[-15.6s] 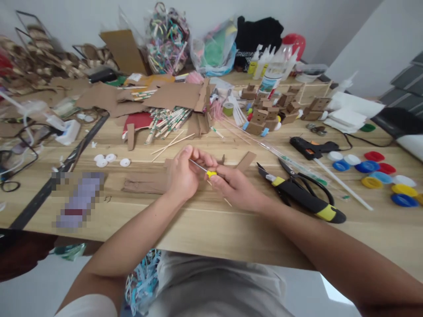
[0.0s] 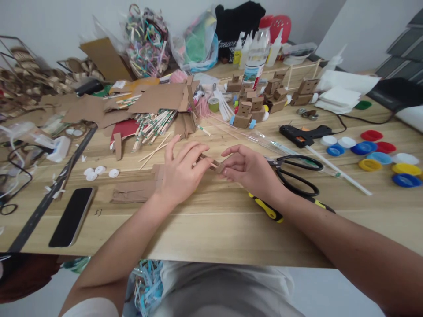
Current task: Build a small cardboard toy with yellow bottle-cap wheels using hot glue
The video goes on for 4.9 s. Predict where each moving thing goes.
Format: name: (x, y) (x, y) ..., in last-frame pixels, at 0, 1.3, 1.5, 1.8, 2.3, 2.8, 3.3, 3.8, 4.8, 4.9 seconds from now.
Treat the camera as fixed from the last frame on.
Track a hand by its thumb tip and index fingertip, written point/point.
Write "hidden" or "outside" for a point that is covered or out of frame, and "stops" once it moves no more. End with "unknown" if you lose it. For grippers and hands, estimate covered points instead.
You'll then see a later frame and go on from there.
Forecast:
yellow bottle cap: hidden (186, 160) (188, 162) (191, 165) (190, 165) (190, 165) (199, 146) (200, 137) (188, 134) (188, 133)
folded cardboard bracket: (218, 166) (207, 170) (207, 171) (207, 171) (206, 172) (206, 171) (211, 160) (209, 155) (196, 153) (196, 152)
thin wooden stick: (215, 164) (207, 168) (207, 170) (206, 170) (204, 169) (205, 170) (214, 159) (210, 164) (216, 162) (218, 162)
left hand: (207, 160)/(212, 163) (187, 163)/(188, 154) (191, 168)/(191, 156) (196, 173)/(195, 159) (196, 174)/(195, 160) (196, 173)/(194, 160) (197, 157)/(188, 161) (210, 162)/(203, 165) (201, 168)/(196, 169) (201, 168)/(196, 170)
right hand: (219, 171)/(223, 158) (212, 179)/(225, 164) (211, 179)/(224, 166) (208, 178)/(225, 166) (207, 178)/(226, 165) (209, 179)/(227, 167) (212, 168)/(234, 162) (210, 166)/(233, 162) (215, 173)/(227, 159) (219, 169)/(231, 156)

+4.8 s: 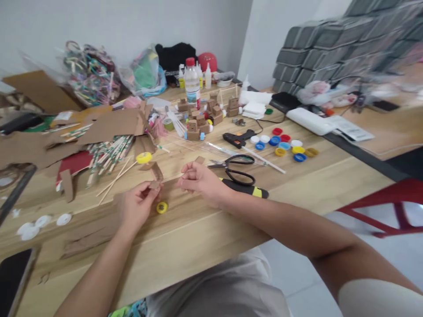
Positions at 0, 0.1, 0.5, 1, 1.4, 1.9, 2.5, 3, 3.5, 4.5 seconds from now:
yellow bottle cap: (144, 158) (143, 157) (162, 164) (146, 161) (143, 161) (159, 166) (180, 168) (187, 172) stops
folded cardboard bracket: (156, 173) (155, 173) (163, 181) (151, 177) (149, 177) (159, 181) (173, 182) (176, 183) stops
black hot glue gun: (237, 139) (237, 139) (237, 139) (237, 139) (237, 139) (233, 137) (226, 149) (212, 163) (211, 166) (214, 169)
left hand: (164, 186)/(161, 188) (163, 187)/(160, 189) (164, 189)/(165, 194) (154, 185)/(152, 189) (154, 186)/(150, 187) (160, 187)/(160, 191) (163, 193)/(169, 195) (163, 195)/(169, 199) (162, 195)/(169, 199) (159, 194)/(169, 198)
right hand: (172, 189)/(184, 173) (175, 184)/(186, 169) (195, 153)/(202, 144) (323, 147)/(324, 152) (280, 150)/(273, 150) (241, 140)/(229, 135) (216, 167)/(222, 157) (206, 178)/(214, 174) stops

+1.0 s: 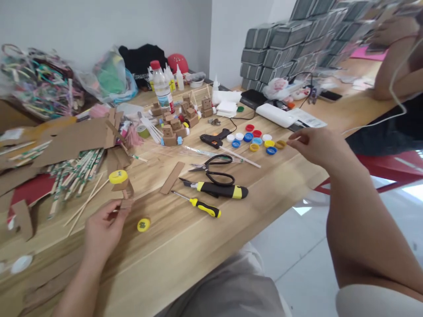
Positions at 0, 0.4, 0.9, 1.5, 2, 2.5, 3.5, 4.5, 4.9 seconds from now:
yellow bottle cap: (118, 177) (114, 178) (134, 181) (157, 179) (166, 181) stops
folded cardboard bracket: (126, 194) (124, 194) (135, 198) (151, 195) (155, 195) stops
black hot glue gun: (213, 139) (213, 139) (208, 138) (192, 160) (180, 176) (180, 179) (187, 179) (181, 179) (186, 179)
left hand: (130, 202)/(129, 206) (130, 203)/(128, 204) (137, 204)/(139, 208) (141, 210)/(149, 210) (142, 212)/(149, 214) stops
right hand: (286, 140)/(287, 144) (251, 146)/(246, 147) (217, 140)/(205, 136) (186, 178)/(196, 164) (177, 192)/(190, 182) (177, 193)/(192, 182) (183, 190)/(193, 183) (177, 193)/(193, 182) (179, 192)/(194, 182)

